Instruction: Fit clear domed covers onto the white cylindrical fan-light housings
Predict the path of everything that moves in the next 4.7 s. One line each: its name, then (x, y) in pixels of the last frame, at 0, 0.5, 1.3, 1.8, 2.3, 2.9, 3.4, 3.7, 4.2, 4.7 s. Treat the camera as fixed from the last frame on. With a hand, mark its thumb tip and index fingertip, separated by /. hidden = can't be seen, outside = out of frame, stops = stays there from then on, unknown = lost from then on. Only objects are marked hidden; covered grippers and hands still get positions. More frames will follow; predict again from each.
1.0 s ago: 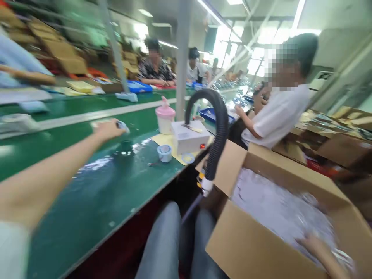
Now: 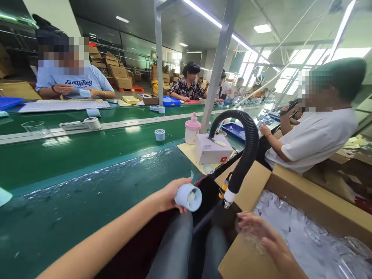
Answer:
pale blue cylindrical housing with wires: (189, 197) (188, 257) (198, 253) (201, 266) (225, 218) (216, 243) (207, 265) (206, 271) stops
clear domed cover: (249, 230) (212, 254) (213, 259) (216, 270) (234, 229) (228, 252) (223, 270) (223, 276) stops
left hand: (194, 187)/(195, 203) (200, 259)/(200, 247) (200, 274)/(203, 231) outside/(207, 236) (228, 217)/(230, 205) (212, 265)/(219, 225) outside/(215, 241) outside/(216, 245) outside/(212, 246) outside/(210, 246)
right hand: (262, 239)/(246, 223) (206, 266)/(209, 274) outside/(206, 249) outside/(210, 250) (229, 234)/(235, 222) (224, 269)/(226, 239) outside/(217, 252) (222, 275)/(217, 255) (220, 246)/outside (223, 243)/outside

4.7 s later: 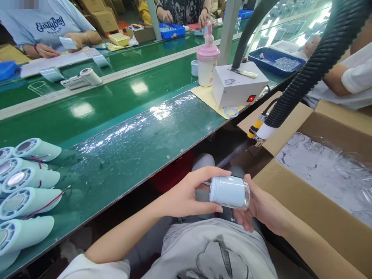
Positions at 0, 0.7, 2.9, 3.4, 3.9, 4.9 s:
pale blue cylindrical housing with wires: (227, 192) (226, 193) (160, 81) stops
pale blue cylindrical housing with wires: hidden hidden (74, 134) (187, 194) (195, 185) (201, 193)
clear domed cover: hidden hidden hidden (206, 169) (209, 184) (214, 192)
left hand: (224, 215)/(233, 176) (220, 214)/(230, 170) (65, 114)/(85, 134) (193, 177)/(196, 185) (205, 204)/(202, 172) (201, 221)/(205, 173)
right hand: (244, 173)/(233, 213) (238, 208)/(231, 180) unknown

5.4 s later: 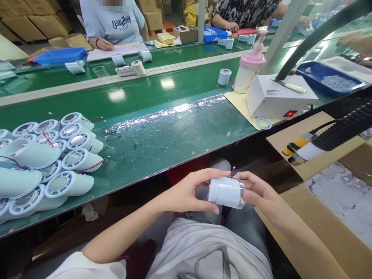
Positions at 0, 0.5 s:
right hand: (240, 190)/(233, 181) (241, 176)/(232, 194)

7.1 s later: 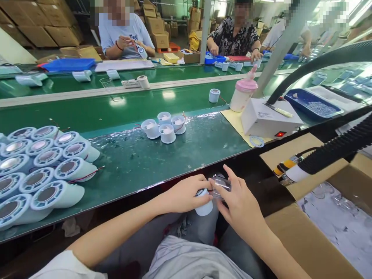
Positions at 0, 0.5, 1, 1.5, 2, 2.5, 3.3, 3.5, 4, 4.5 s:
pale blue cylindrical housing with wires: (203, 203) (207, 201) (213, 193) (217, 198) (220, 204) (221, 208) (237, 191) (258, 187) (245, 190) (241, 214)
clear domed cover: (221, 186) (230, 192) (226, 197) (231, 202) (235, 207) (237, 212) (255, 205) (274, 200) (269, 200) (269, 223)
left hand: (211, 197)/(213, 195) (215, 197)/(219, 198) (219, 212)/(222, 183) (221, 212)/(224, 181) (219, 234)/(230, 185) (218, 236)/(232, 191) (240, 203)/(244, 173) (273, 186)/(271, 175) (257, 199)/(257, 177) (246, 239)/(262, 196)
right hand: (225, 196)/(212, 182) (231, 196)/(219, 188) (226, 194)/(227, 205) (229, 213)/(225, 193) (232, 221)/(231, 196) (238, 211)/(231, 195) (261, 201)/(253, 191) (283, 199)/(273, 194) (267, 205)/(266, 191) (260, 238)/(265, 211)

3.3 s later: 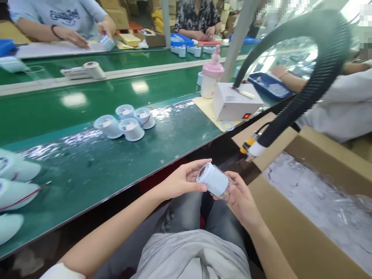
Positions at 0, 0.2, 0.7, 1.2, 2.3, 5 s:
pale blue cylindrical housing with wires: (213, 179) (229, 172) (215, 178) (214, 201) (213, 209) (152, 90)
clear domed cover: (226, 189) (243, 180) (238, 182) (236, 204) (230, 212) hidden
left hand: (210, 192)/(214, 161) (239, 168)/(239, 158) (226, 184)/(227, 163) (217, 225)/(229, 180) (204, 239)/(224, 193) (23, 201)/outside
right hand: (230, 185)/(225, 176) (249, 178)/(243, 174) (236, 187)/(235, 174) (231, 219)/(233, 194) (228, 189)/(216, 211) unknown

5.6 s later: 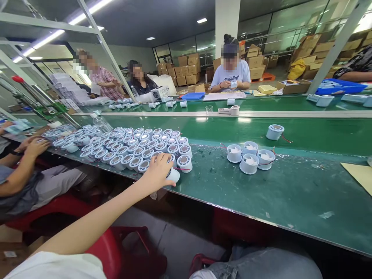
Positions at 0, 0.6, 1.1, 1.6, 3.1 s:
pale blue cylindrical housing with wires: (173, 176) (273, 271) outside outside outside
clear domed cover: hidden (314, 271) outside outside outside
left hand: (172, 184)/(172, 169) (288, 277)/(291, 276) outside/(328, 278) outside/(342, 273) outside

